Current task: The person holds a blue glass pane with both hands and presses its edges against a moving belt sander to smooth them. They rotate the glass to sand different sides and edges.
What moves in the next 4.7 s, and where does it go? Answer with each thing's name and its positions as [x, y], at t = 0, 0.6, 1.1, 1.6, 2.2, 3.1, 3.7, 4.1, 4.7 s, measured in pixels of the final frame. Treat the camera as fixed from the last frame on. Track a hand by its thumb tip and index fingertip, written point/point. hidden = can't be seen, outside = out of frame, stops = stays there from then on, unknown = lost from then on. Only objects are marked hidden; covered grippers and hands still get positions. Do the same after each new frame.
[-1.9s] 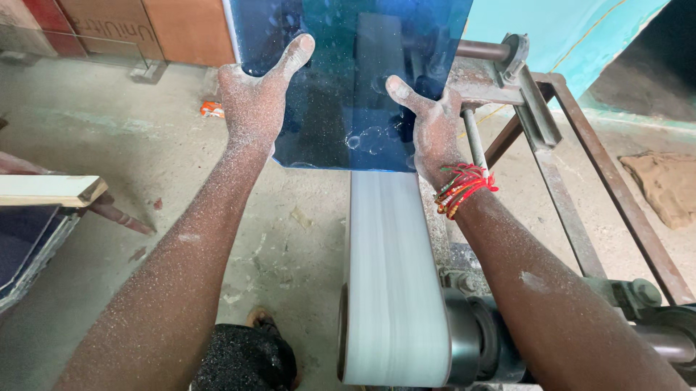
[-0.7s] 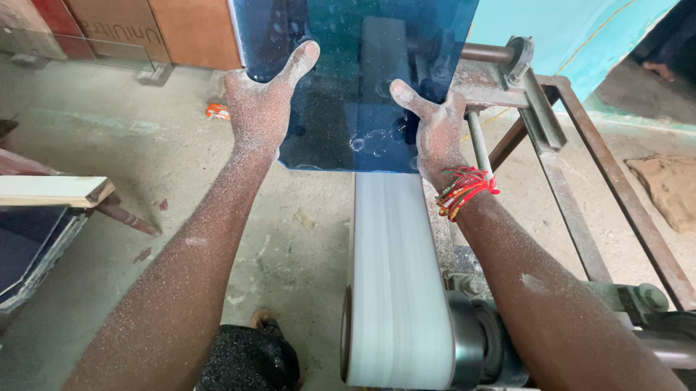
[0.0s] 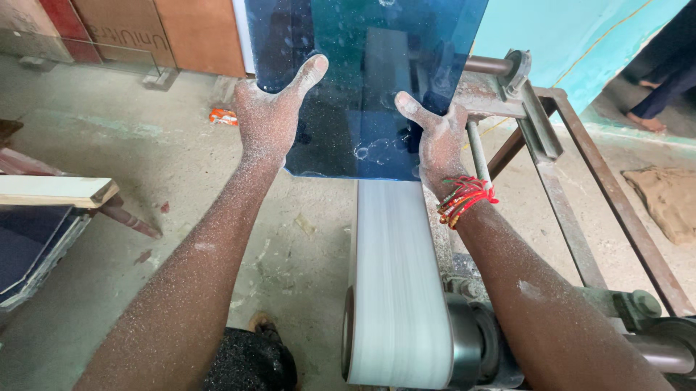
blue glass pane: [362, 78] [380, 76] [402, 77] [434, 85] [440, 88] [432, 87] [375, 78] [355, 80] [409, 86]
left hand: [323, 67]/[301, 71] [338, 66]/[303, 81] [363, 69]/[325, 92] [392, 79]/[369, 87] [399, 84]/[377, 103] [394, 76]/[375, 86] [339, 74]/[317, 99] [320, 75]/[305, 79] [368, 81]/[342, 93]
right hand: [398, 98]/[407, 89] [412, 100]/[421, 89] [434, 104]/[449, 83] [463, 112]/[472, 97] [471, 113]/[487, 100] [466, 111]/[471, 96] [415, 106]/[416, 99] [396, 104]/[410, 97] [442, 116]/[451, 102]

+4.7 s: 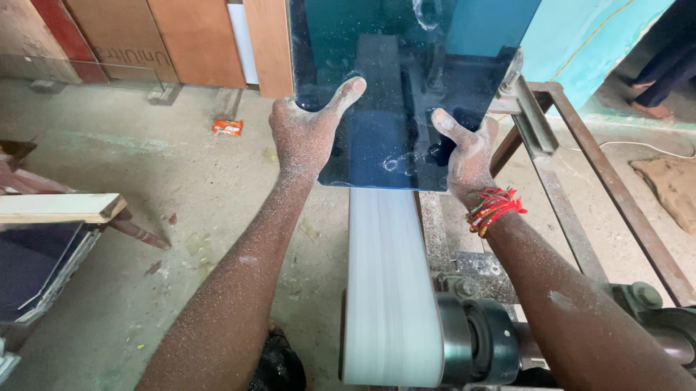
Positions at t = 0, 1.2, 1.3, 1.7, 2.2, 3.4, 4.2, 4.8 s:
blue glass pane: [401, 88] [379, 87] [365, 87] [370, 91] [461, 98] [404, 107] [445, 69] [439, 86]
left hand: [361, 86]/[336, 99] [347, 84]/[326, 103] [332, 84]/[318, 92] [334, 88]/[314, 99] [415, 89]/[381, 102] [338, 81]/[339, 80] [392, 81]/[379, 83] [388, 83]/[380, 90]
right hand: [436, 116]/[445, 102] [423, 111]/[428, 104] [409, 109]/[415, 101] [416, 113]/[422, 98] [489, 127]/[505, 116] [460, 104]/[455, 117] [480, 99]/[481, 91] [487, 103]/[493, 97]

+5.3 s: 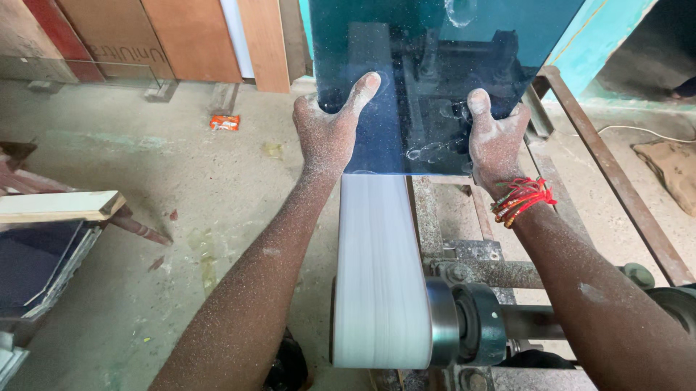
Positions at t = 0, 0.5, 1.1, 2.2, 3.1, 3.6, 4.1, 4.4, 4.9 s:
blue glass pane: [427, 78] [421, 80] [425, 80] [413, 82] [357, 82] [345, 83] stops
left hand: [374, 80]/[366, 81] [370, 81]/[362, 83] [375, 79]/[364, 88] [361, 76]/[349, 87] [305, 71]/[276, 75] [294, 71]/[264, 68] [290, 73]/[266, 71] stops
right hand: [477, 93]/[496, 90] [471, 94]/[494, 94] [471, 92]/[479, 89] [466, 87]/[476, 90] [425, 89]/[417, 82] [416, 89]/[403, 84] [414, 90]/[410, 72] [412, 89]/[403, 79] [415, 87]/[404, 78]

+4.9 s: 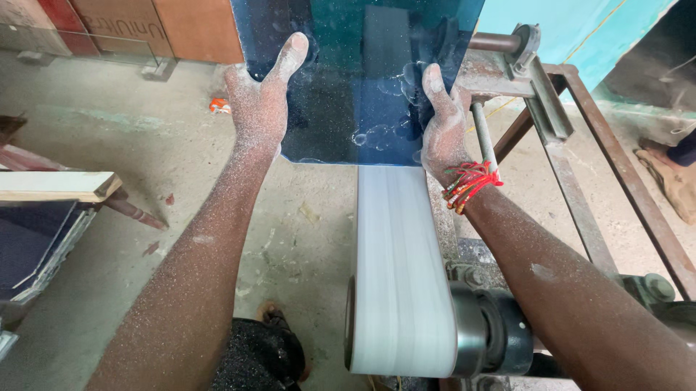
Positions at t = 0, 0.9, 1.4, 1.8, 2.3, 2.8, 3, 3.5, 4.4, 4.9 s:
blue glass pane: [356, 64] [354, 65] [353, 65] [353, 62] [355, 64] [371, 64] [385, 65] [407, 68] [444, 73] [432, 69]
left hand: [301, 45]/[272, 52] [299, 46]/[269, 53] [297, 44]/[262, 57] [299, 42]/[262, 56] [300, 45]/[259, 56] [319, 44]/[285, 51] [333, 42]/[304, 45] [358, 46]/[334, 66] [400, 50]/[376, 69] [385, 50]/[368, 69]
right hand: [433, 71]/[421, 62] [431, 69]/[422, 58] [430, 72]/[424, 60] [432, 68]/[428, 58] [434, 73]/[428, 59] [449, 70]/[435, 72] [462, 71]/[444, 66] [482, 73]/[472, 70] [516, 85]/[511, 85] [509, 76]/[487, 79]

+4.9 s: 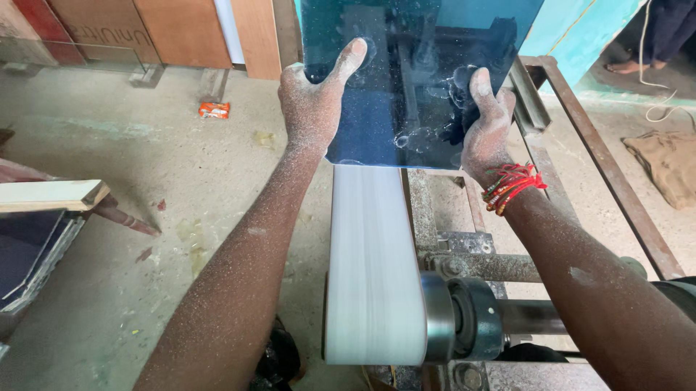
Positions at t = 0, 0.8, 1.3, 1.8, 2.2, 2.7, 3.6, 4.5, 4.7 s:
blue glass pane: [410, 67] [329, 68] [356, 66] [424, 70] [448, 79] [414, 74] [339, 70] [313, 65] [327, 96]
left hand: [362, 51]/[348, 70] [277, 49]/[245, 62] [303, 43]/[280, 55] [379, 49]/[355, 69] [408, 57]/[374, 81] [371, 51]/[351, 73] [284, 59]/[273, 61] [245, 56]/[265, 70] [263, 81]/[277, 87]
right hand: [485, 72]/[465, 76] [407, 70]/[400, 59] [431, 65]/[414, 65] [491, 80]/[478, 86] [511, 99]/[491, 89] [485, 88]/[475, 89] [418, 77]/[413, 63] [401, 51]/[396, 61] [422, 85]/[406, 66]

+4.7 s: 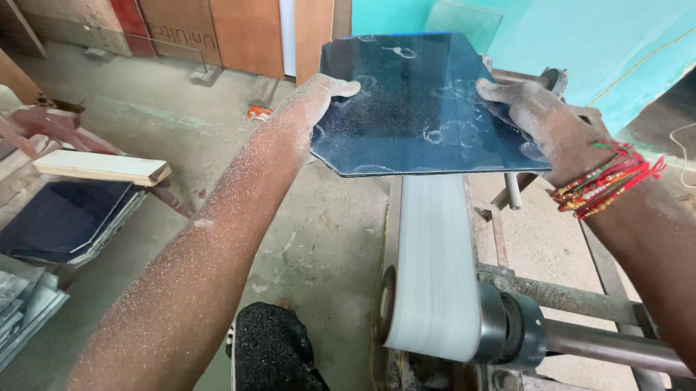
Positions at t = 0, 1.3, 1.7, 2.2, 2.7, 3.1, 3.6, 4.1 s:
blue glass pane: [413, 103] [417, 125] [406, 45] [499, 40] [491, 46] [504, 76] [520, 68] [496, 88]
left hand: [360, 85]/[367, 92] [381, 109]/[379, 125] [386, 78]/[384, 100] [315, 111]/[275, 121] [372, 66]/[351, 69] [403, 110]/[388, 106] [436, 122]/[413, 109] [387, 111]/[395, 108]
right hand: [504, 103]/[487, 87] [490, 137]/[499, 148] [551, 78]/[506, 79] outside/[649, 6] [646, 16]/[639, 26] outside [656, 56]/[597, 40] [599, 94]/[566, 73]

